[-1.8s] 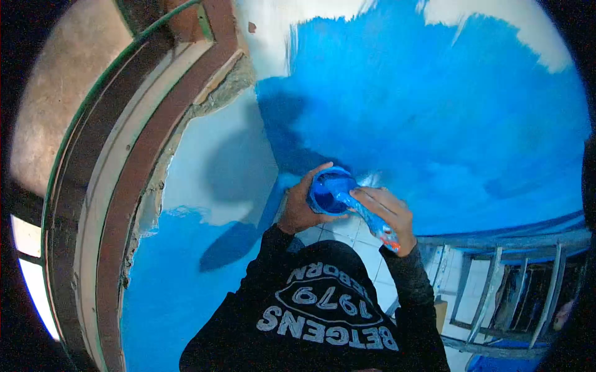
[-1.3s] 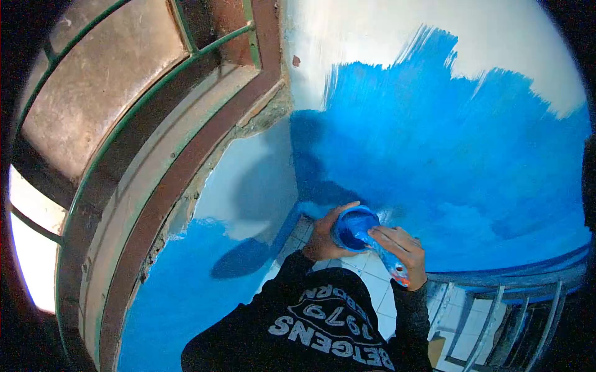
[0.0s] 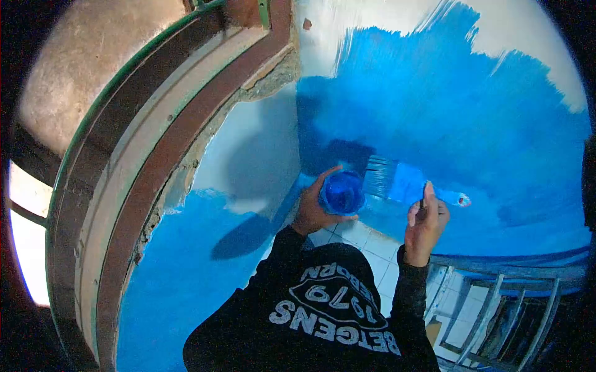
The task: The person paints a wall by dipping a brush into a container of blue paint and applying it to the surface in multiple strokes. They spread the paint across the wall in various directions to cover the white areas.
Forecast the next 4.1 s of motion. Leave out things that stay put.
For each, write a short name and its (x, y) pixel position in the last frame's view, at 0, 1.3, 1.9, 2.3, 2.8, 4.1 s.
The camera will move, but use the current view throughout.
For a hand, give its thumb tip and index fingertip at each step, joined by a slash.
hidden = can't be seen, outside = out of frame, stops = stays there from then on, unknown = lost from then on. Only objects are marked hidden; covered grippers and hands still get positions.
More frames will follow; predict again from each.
blue paint cup: (342, 193) (346, 210) (348, 216) (347, 215) (341, 214) (337, 208)
blue paintbrush with red tip: (412, 186) (457, 106) (313, 49) (288, 53) (299, 139) (310, 41)
left hand: (355, 220)/(340, 167) (354, 236)/(346, 191) (355, 242)/(348, 195) (355, 238)/(345, 193) (351, 235)/(338, 193) (349, 229)/(335, 189)
right hand: (432, 185)/(423, 207) (429, 100)/(440, 115) (306, 69)/(320, 49) (298, 58)/(292, 37) (308, 146)/(308, 142) (300, 56)/(326, 47)

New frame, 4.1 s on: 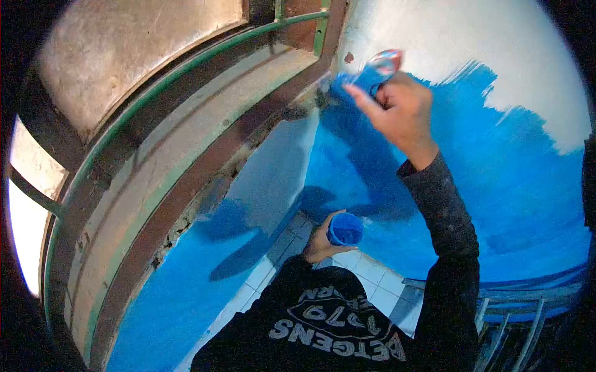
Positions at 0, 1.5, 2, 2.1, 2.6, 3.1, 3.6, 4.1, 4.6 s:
blue paintbrush with red tip: (363, 80) (352, 137) (368, 104) (365, 114) (382, 74) (372, 109) (346, 118) (399, 53) (332, 134)
right hand: (352, 92)/(375, 89) (345, 134)/(352, 135) (360, 97)/(371, 96) (355, 109)/(364, 108) (369, 65)/(379, 66) (360, 104)/(372, 101) (341, 132)/(352, 116) (388, 64)/(398, 53) (329, 146)/(336, 129)

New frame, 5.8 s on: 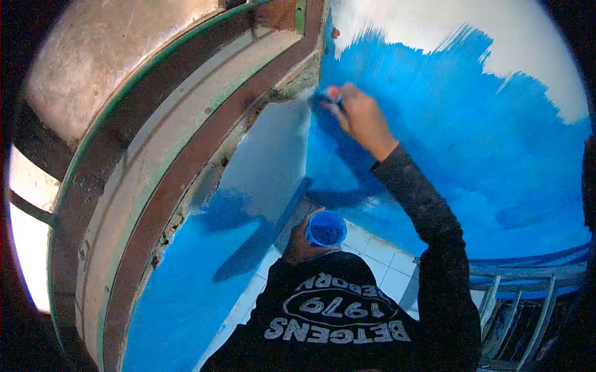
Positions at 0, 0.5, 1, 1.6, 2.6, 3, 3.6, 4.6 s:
blue paint cup: (326, 230) (332, 227) (339, 224) (341, 225) (345, 227) (340, 226) (342, 222) (340, 220)
blue paintbrush with red tip: (326, 97) (326, 73) outside (312, 93) (344, 1) outside hidden (380, 7)
left hand: (336, 250)/(323, 210) (341, 248)/(329, 207) (346, 246)/(337, 204) (347, 246)/(338, 205) (349, 248)/(342, 207) (349, 247)/(338, 205) stops
right hand: (328, 107)/(332, 93) (322, 81)/(332, 64) (337, 13)/outside (330, 95)/(329, 86) (337, 15)/outside outside unknown

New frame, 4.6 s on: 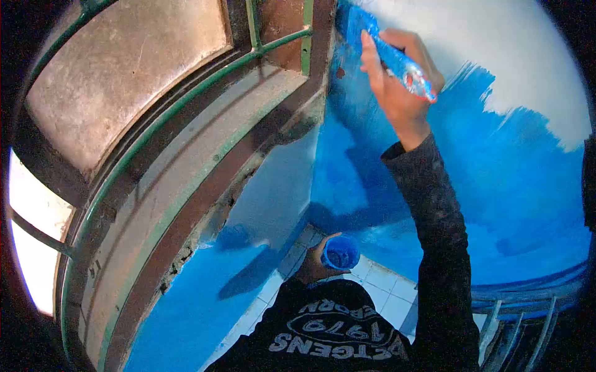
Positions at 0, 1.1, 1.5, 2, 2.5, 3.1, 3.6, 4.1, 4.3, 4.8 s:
blue paintbrush with red tip: (385, 52) (440, 13) (387, 68) (361, 25) (362, 27) (367, 8) (365, 6) (361, 5) (367, 2) outside
right hand: (362, 44)/(382, 41) outside (364, 65)/(378, 59) outside outside outside outside outside outside outside

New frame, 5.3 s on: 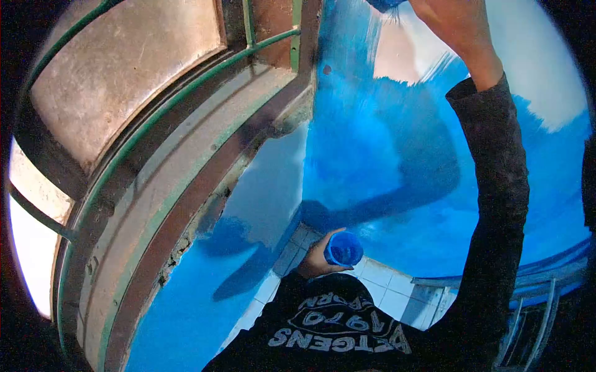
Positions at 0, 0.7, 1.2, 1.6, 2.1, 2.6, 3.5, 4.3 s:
blue paint cup: (344, 250) (345, 251) (346, 251) (347, 250) (351, 249) (346, 250) (358, 257) (363, 255)
blue paintbrush with red tip: (386, 5) (398, 24) (390, 54) (361, 142) (359, 146) (357, 150) (396, 124) (414, 130)
left hand: (348, 270)/(342, 230) (351, 272)/(346, 231) (351, 271)/(346, 230) (350, 271)/(347, 231) (354, 270)/(351, 230) (349, 270)/(346, 231) (357, 277)/(361, 239) (364, 276)/(366, 238)
right hand: outside (391, 23)/(409, 10) (393, 21)/(405, 8) (367, 143)/(365, 133) outside (374, 138)/(360, 130) (407, 123)/(392, 109) (419, 132)/(411, 116)

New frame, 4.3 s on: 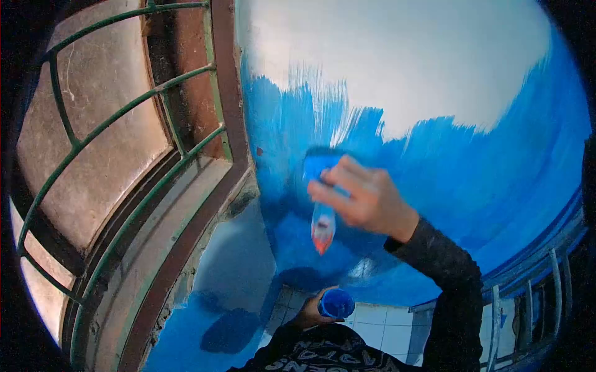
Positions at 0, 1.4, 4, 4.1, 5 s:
blue paint cup: (336, 304) (326, 301) (335, 291) (333, 289) (331, 278)
blue paintbrush with red tip: (323, 197) (329, 176) (383, 284) (384, 280) (351, 285)
left hand: (341, 322)/(336, 288) (333, 318)/(323, 285) (342, 311)/(332, 270) (343, 309)/(332, 268) (335, 298)/(329, 259)
right hand: (330, 196)/(316, 187) (333, 192)/(333, 182) (398, 282)/(395, 274) (403, 277)/(396, 270) (347, 293)/(344, 278)

